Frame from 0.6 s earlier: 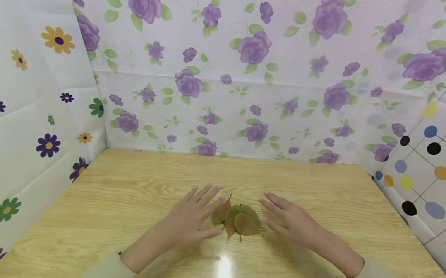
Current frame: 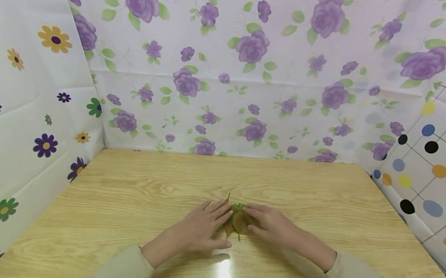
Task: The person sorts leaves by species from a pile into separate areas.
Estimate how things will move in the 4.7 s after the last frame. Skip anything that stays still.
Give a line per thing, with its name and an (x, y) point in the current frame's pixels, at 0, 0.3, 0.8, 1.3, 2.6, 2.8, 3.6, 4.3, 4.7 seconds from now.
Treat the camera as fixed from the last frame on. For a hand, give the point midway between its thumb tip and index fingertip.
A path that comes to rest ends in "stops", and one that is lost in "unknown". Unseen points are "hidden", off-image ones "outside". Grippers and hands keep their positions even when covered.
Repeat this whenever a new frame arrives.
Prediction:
orange-brown leaf: (241, 222) (241, 222) (239, 223) (240, 222) (255, 192) (261, 183) (293, 178) (313, 180) (313, 180)
left hand: (230, 224) (230, 230) (231, 231) (231, 232) (231, 233) (230, 233) (231, 232) (231, 227) (232, 222)
right hand: (242, 216) (238, 218) (238, 219) (239, 217) (254, 185) (262, 175) (294, 174) (313, 177) (313, 177)

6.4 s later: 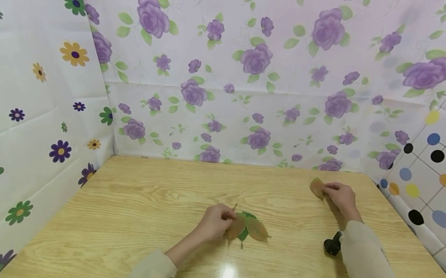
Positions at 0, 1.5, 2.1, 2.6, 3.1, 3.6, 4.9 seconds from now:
orange-brown leaf: (236, 226) (270, 187) (294, 181) (301, 188) stops
left hand: (231, 219) (262, 184) (286, 177) (292, 185) (292, 184) (291, 181) (237, 202)

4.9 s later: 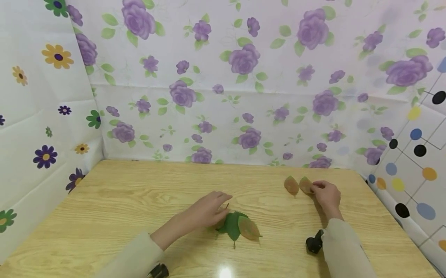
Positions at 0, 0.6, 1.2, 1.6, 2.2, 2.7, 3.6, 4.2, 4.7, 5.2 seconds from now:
orange-green leaf: (249, 229) (249, 229) (249, 229) (249, 229) (249, 229) (248, 229) (250, 229) (251, 226) (251, 204) (262, 179)
left hand: (228, 202) (220, 225) (220, 228) stops
right hand: (308, 184) (307, 184) (315, 182) (314, 175) (254, 209) (244, 221) (248, 221) (251, 216) (251, 195) (263, 172)

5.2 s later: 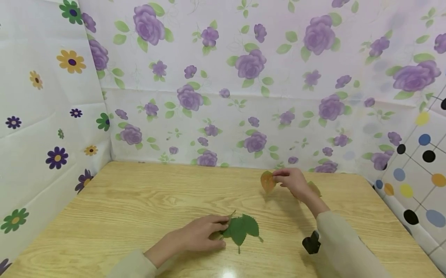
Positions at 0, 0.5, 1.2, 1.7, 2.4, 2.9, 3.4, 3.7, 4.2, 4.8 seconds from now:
orange-green leaf: (268, 182) (278, 185) stops
reddish-brown pointed leaf: (228, 219) (228, 219) (228, 219) (225, 222) (221, 222) (215, 221) (216, 216) (223, 208) (242, 188) (257, 187)
right hand: (269, 176) (278, 177) (280, 180) stops

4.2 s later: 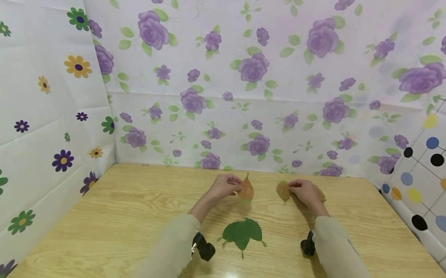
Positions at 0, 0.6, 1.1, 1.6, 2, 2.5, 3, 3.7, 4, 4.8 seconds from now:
reddish-brown pointed leaf: (245, 191) (260, 190) (267, 191) stops
left hand: (240, 184) (255, 184) (260, 187) (262, 185) (263, 185) (264, 184) (262, 185) (259, 194) (251, 215) (231, 238)

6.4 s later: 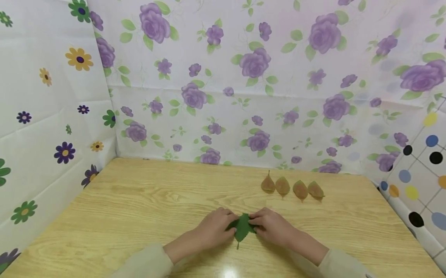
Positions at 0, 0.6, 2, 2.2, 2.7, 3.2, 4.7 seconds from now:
green serrated leaf: (242, 229) (242, 230) (205, 189) (195, 184) (175, 183) stops
green serrated leaf: (252, 225) (252, 225) (252, 225) (252, 225) (252, 225) (250, 223) (259, 216)
left hand: (235, 223) (239, 221) (204, 180) (194, 177) (175, 177) (172, 179) (173, 181)
right hand: (249, 223) (248, 224) (248, 223) (248, 223) (249, 224) (249, 223) (258, 208)

